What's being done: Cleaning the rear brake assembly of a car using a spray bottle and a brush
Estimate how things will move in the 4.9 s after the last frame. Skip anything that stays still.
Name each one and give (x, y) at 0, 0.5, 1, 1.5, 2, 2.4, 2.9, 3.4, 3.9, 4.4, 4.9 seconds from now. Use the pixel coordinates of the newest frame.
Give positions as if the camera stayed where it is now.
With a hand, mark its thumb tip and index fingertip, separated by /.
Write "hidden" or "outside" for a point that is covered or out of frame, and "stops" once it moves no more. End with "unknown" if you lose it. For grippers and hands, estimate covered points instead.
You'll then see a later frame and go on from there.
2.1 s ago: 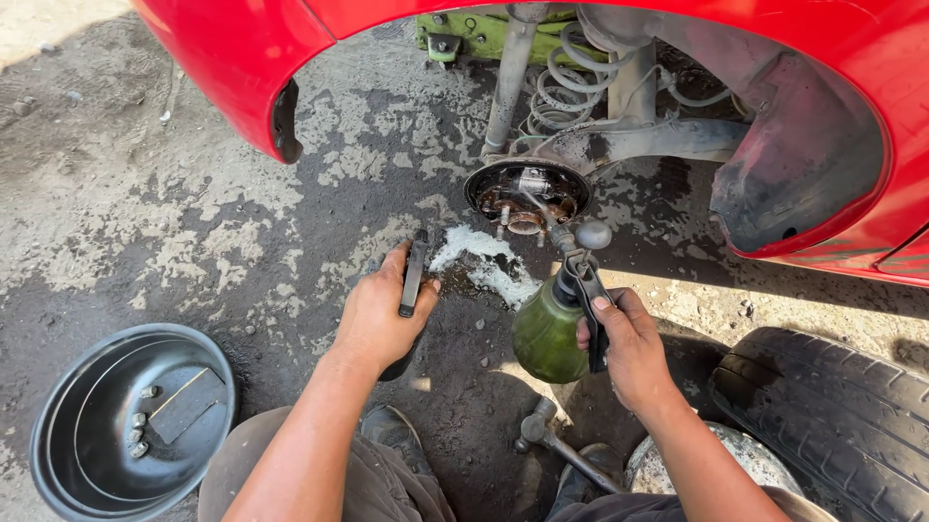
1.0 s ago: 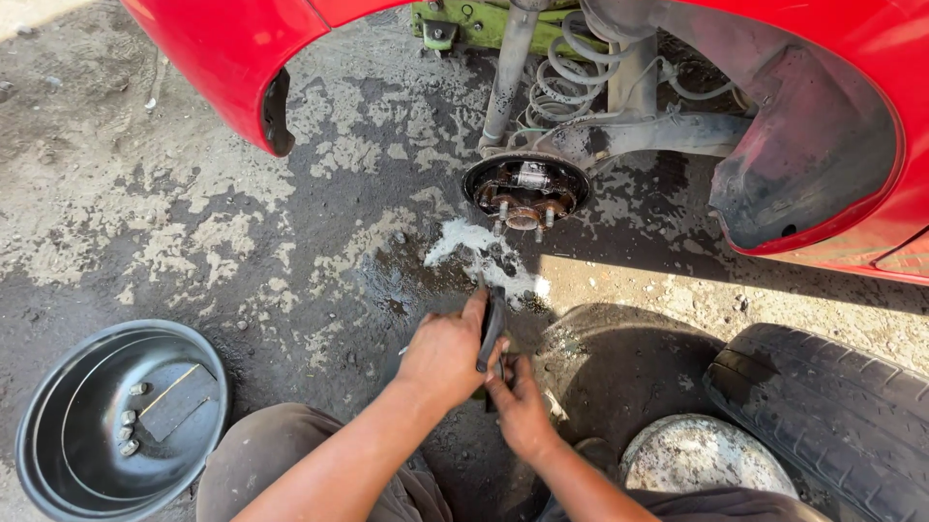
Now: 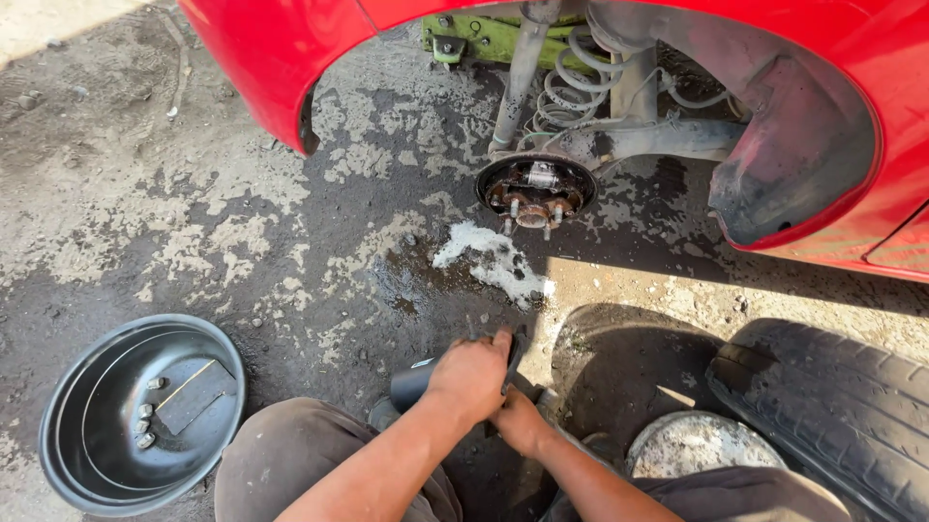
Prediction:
green pump sprayer bottle: hidden hidden (477, 378) (477, 378) (486, 375) (491, 374) (537, 343) (570, 336) (578, 330) (571, 333) (558, 333)
black trigger spray bottle: (433, 380) (417, 389) (402, 364) (462, 334) (478, 353) (414, 375) (422, 294) (448, 279) (434, 312) (435, 315) (428, 318)
left hand: (485, 379)/(497, 331) (474, 394)/(484, 341) (468, 356)/(461, 328) (463, 347)/(455, 328) (487, 353)/(479, 324) (484, 373)/(482, 329) (454, 253)/(415, 224) (474, 261)/(441, 227) (470, 278)/(439, 244) (467, 279)/(437, 246) (457, 278)/(429, 246)
right hand: (482, 402)/(485, 388) (472, 410)/(478, 398) (683, 454)/(678, 406) outside (455, 387)/(490, 358) (452, 389)/(455, 393) (578, 317)/(550, 334) (611, 328)/(588, 340) (615, 318)/(595, 329) (601, 321)/(582, 330) (568, 326)/(556, 340)

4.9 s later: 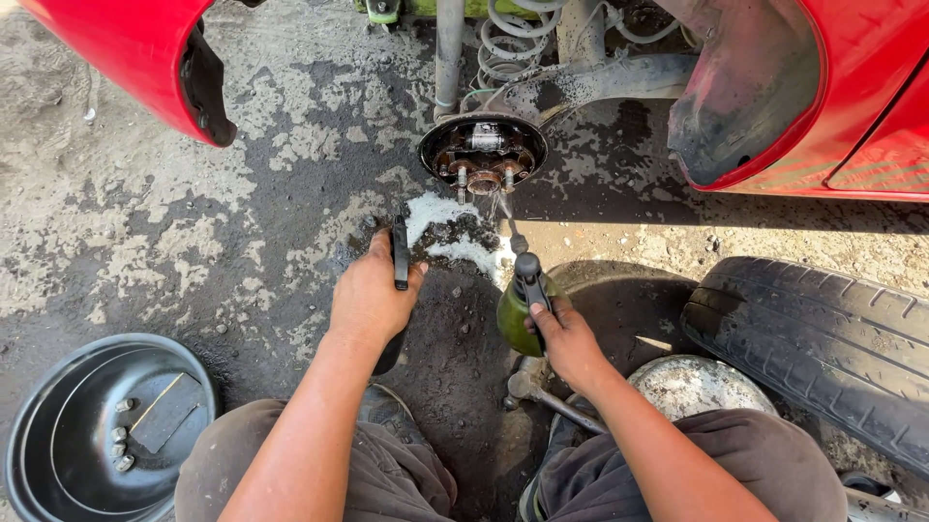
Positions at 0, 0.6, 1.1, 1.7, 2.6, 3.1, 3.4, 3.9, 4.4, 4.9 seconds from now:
green pump sprayer bottle: (527, 309) (494, 308) (477, 298) (482, 297) (485, 311) (492, 309) (453, 300) (459, 292) (457, 286) (460, 303)
black trigger spray bottle: (392, 312) (376, 321) (363, 324) (363, 325) (381, 321) (385, 320) (372, 327) (370, 326) (365, 323) (408, 294)
left hand: (416, 267)/(384, 238) (400, 273)/(367, 246) (384, 281)/(349, 254) (385, 281)/(350, 255) (403, 277)/(369, 251) (406, 277)/(372, 252) (391, 280)/(357, 255) (390, 283)/(356, 257) (386, 284)/(352, 259) (428, 283)/(400, 249)
right hand: (535, 301)/(526, 316) (504, 309)/(496, 327) (502, 291)/(488, 308) (487, 296)/(479, 307) (492, 316)/(486, 322) (481, 320)/(481, 328) (460, 313)/(457, 321) (466, 304)/(459, 312) (462, 299)/(456, 308) (454, 319)/(455, 319)

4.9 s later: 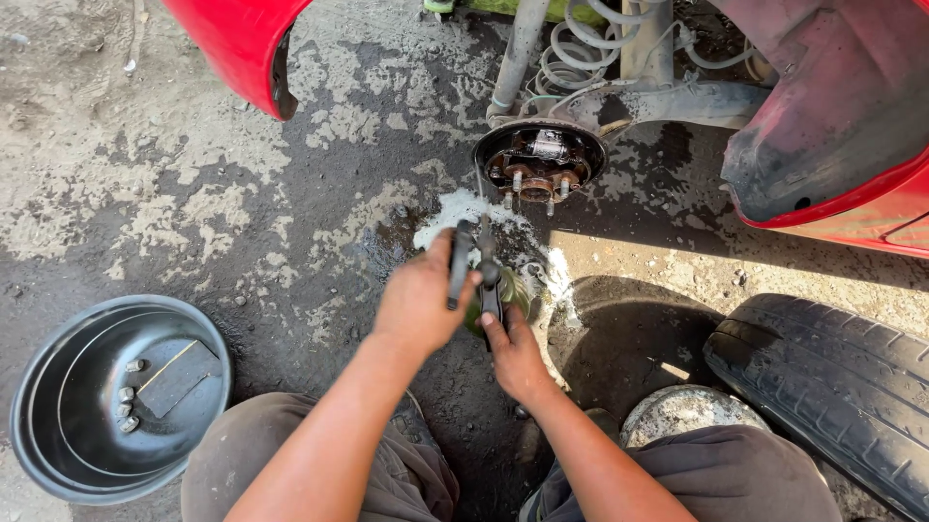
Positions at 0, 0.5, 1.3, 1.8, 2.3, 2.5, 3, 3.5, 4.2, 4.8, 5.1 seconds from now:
green pump sprayer bottle: (493, 299) (475, 322) (484, 314) (483, 327) (487, 338) (493, 316) (582, 317) (556, 309) (556, 289) (565, 291) (568, 300)
black trigger spray bottle: (451, 283) (441, 362) (452, 356) (451, 369) (459, 381) (468, 354) (578, 299) (519, 282) (475, 256) stops
left hand: (474, 275)/(447, 237) (499, 363)/(522, 317) (525, 363)/(535, 324) (529, 376)/(534, 334) (531, 373)/(535, 346) (542, 359)/(550, 305) (592, 300)/(570, 251) (530, 262)/(506, 235) (487, 252)/(459, 212) stops
right hand: (488, 314)/(486, 314) (489, 377)/(494, 356) (501, 400)/(496, 393) (514, 408)/(511, 412) (507, 377)/(506, 390) (517, 372)/(517, 390) (589, 325)/(579, 316) (591, 305)/(579, 313) (598, 281)/(587, 290) (612, 277)/(603, 288) (612, 282)/(602, 293)

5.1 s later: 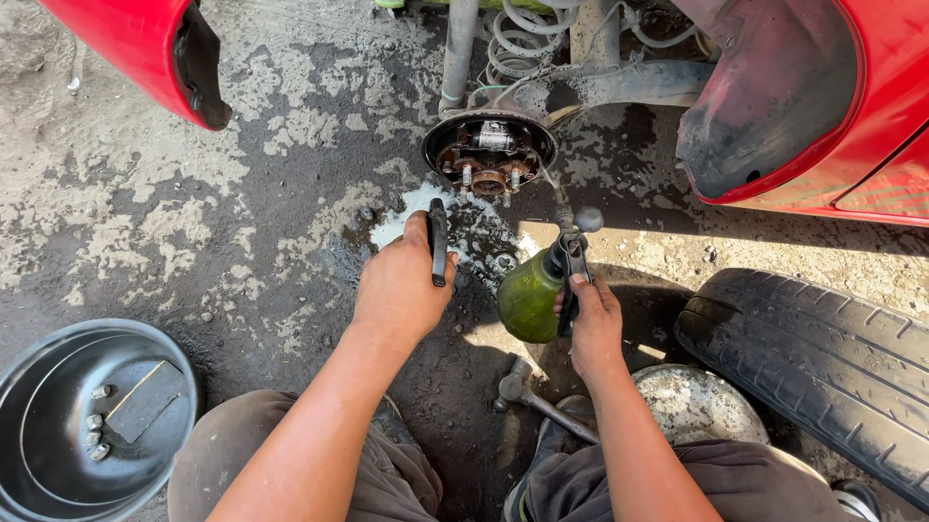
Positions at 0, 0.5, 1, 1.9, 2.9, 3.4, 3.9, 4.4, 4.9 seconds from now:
green pump sprayer bottle: (537, 296) (531, 302) (510, 314) (496, 272) (456, 288) (462, 285) (486, 301) (471, 340) (468, 347)
black trigger spray bottle: (436, 261) (431, 263) (429, 261) (399, 266) (388, 270) (391, 270) (408, 265) (348, 293) outside
left hand: (446, 257)/(417, 221) (446, 256)/(414, 222) (443, 257)/(411, 223) (414, 265)/(380, 231) (405, 267)/(368, 235) (405, 266)/(369, 235) (422, 262)/(386, 230) (368, 226)/(311, 198) outside
right hand: (578, 275)/(570, 286) (572, 278)/(565, 290) (529, 296)/(524, 311) (533, 261)/(525, 270) (463, 295)/(456, 300) (469, 299)/(465, 298) (495, 304)/(489, 307) (487, 361)/(495, 349) (499, 378)/(509, 352)

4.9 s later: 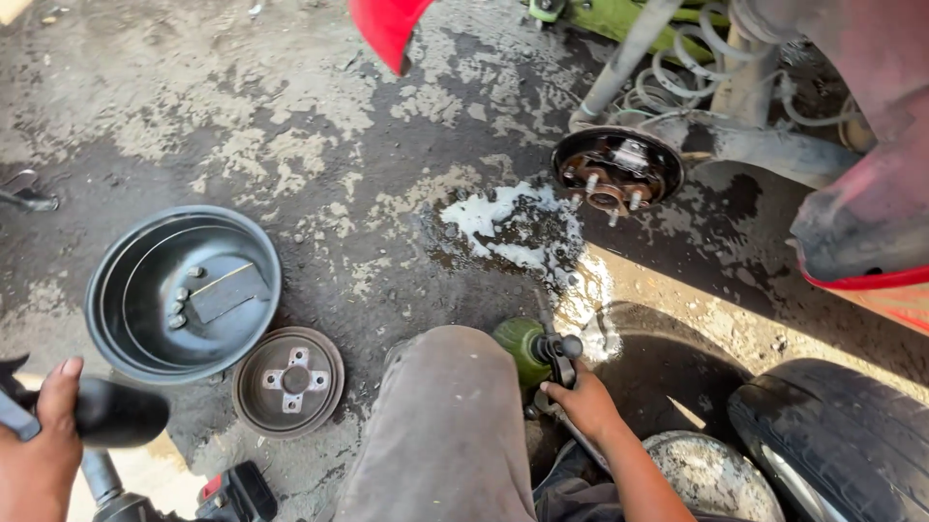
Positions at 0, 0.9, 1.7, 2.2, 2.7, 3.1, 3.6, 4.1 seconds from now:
green pump sprayer bottle: (525, 349) (531, 343) (541, 337) (566, 339) (566, 336) (550, 335) (538, 346) (531, 357)
black trigger spray bottle: (94, 412) (292, 469) (313, 471) (317, 460) (320, 457) (325, 463) hidden hidden
rusty brake drum: (287, 381) (287, 381) (287, 381) (287, 381) (287, 381) (287, 381) (295, 359) (309, 350)
left hand: (66, 368)/(58, 383) (301, 453)/(252, 429) (309, 484)/(298, 453) (313, 481)/(311, 472) (322, 444)/(293, 420) (291, 416)/(277, 423) (358, 400)/(341, 404) (322, 392)/(299, 387)
right hand: (550, 388)/(563, 367) (555, 368)/(552, 366) (559, 365)/(560, 373) (572, 362)/(572, 366) (571, 359)/(582, 370) (573, 364)/(582, 371) (566, 379)/(584, 388) (551, 386)/(567, 390)

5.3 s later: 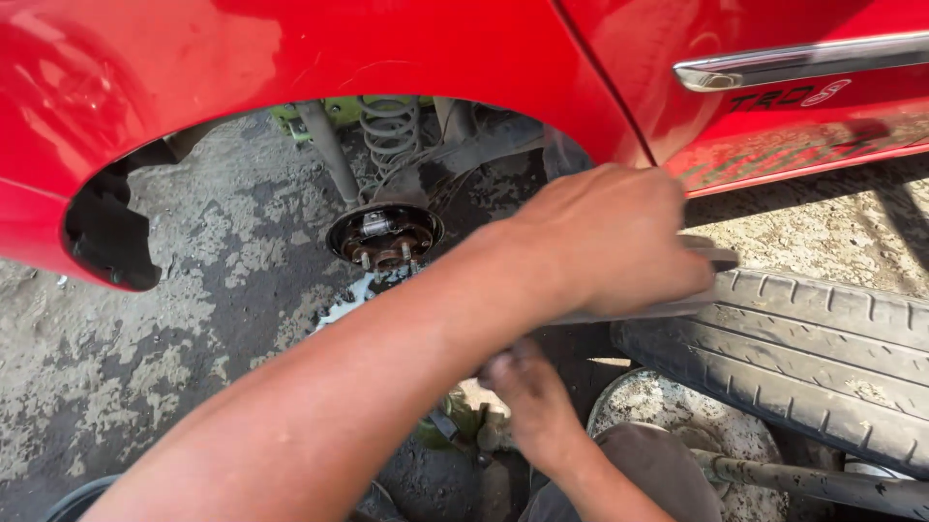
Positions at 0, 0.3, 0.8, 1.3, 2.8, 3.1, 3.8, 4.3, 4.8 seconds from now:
green pump sprayer bottle: (447, 422) (447, 422) (447, 422) (447, 422) (459, 419) (456, 425) (440, 364) (441, 354) (457, 349)
rusty brake drum: (675, 286) (763, 284) (876, 281) outside hidden hidden hidden hidden hidden
left hand: (696, 279)/(630, 281) (860, 269)/(816, 271) unknown
right hand: (504, 355)/(485, 335) (711, 313)/(646, 267) outside/(875, 283) outside (491, 439)/(510, 428) (478, 406)/(487, 406) (497, 314)/(482, 332) (496, 322)/(489, 326) (505, 316)/(497, 321)

